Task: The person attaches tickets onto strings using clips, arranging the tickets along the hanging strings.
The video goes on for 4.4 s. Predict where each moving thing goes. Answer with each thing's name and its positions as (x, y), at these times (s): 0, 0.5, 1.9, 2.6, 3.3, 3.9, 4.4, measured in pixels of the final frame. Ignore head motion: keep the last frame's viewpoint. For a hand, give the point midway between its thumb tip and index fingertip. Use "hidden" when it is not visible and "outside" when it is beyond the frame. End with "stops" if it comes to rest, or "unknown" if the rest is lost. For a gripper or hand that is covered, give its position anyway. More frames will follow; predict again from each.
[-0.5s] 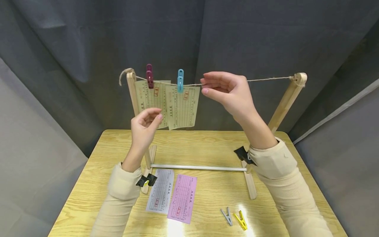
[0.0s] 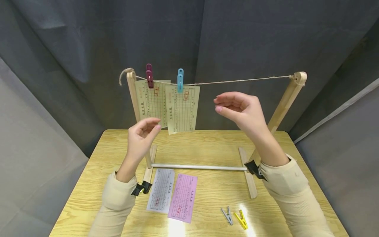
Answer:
left hand: (166, 124) (169, 138) (179, 163) (177, 171) (178, 175) (179, 177) (182, 177)
right hand: (221, 105) (231, 121) (240, 162) (248, 185) (249, 200) (244, 212) (242, 214)

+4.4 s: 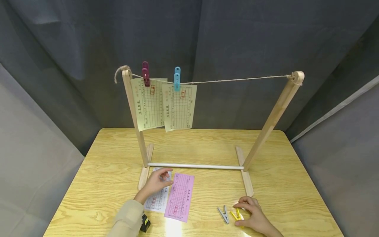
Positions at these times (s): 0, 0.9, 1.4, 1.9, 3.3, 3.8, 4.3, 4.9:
pink paper ticket: (179, 197) (180, 197) (179, 196) (179, 197) (186, 185) (189, 175) (193, 171) (201, 164)
yellow clip: (238, 217) (242, 212) (244, 210) (243, 208) (247, 195) (247, 190) (248, 180) (250, 165)
left hand: (179, 174) (183, 175) (183, 177) (180, 180) (186, 174) (188, 170) (191, 165) (197, 157)
right hand: (238, 211) (241, 209) (241, 206) (244, 202) (249, 185) (248, 180) (251, 172) (253, 158)

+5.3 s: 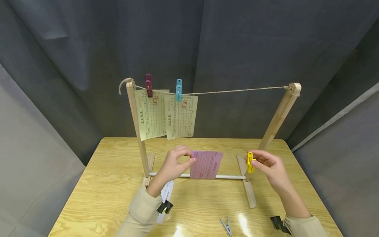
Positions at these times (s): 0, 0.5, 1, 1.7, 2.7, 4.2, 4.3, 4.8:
pink paper ticket: (206, 165) (208, 158) (208, 148) (214, 139) (214, 126) (214, 118) stops
yellow clip: (250, 163) (248, 152) (248, 138) (248, 122) (242, 92) (224, 79) (223, 80) (219, 88)
left hand: (201, 158) (202, 151) (203, 139) (208, 132) (208, 118) (208, 108) stops
right hand: (253, 157) (251, 147) (251, 134) (252, 117) (247, 89) (229, 74) (228, 75) (222, 81)

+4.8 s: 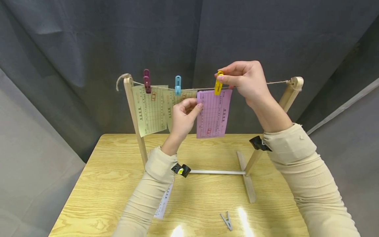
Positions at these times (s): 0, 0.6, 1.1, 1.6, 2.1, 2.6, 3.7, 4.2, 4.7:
left hand: (207, 104) (207, 104) (207, 104) (207, 104) (205, 105) (199, 109) (184, 141) (177, 156) (175, 163)
right hand: (221, 76) (221, 80) (222, 82) (223, 81) (229, 79) (242, 87) (255, 124) (252, 145) (252, 155)

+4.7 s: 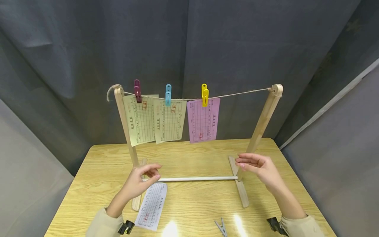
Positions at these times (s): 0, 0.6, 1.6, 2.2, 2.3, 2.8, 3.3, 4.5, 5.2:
left hand: (167, 171) (162, 180) (160, 182) (160, 185) (160, 186) (161, 188) (163, 187) stops
right hand: (242, 159) (242, 174) (236, 196) (232, 208) (231, 210) (226, 213) (224, 213) (222, 219) (224, 217)

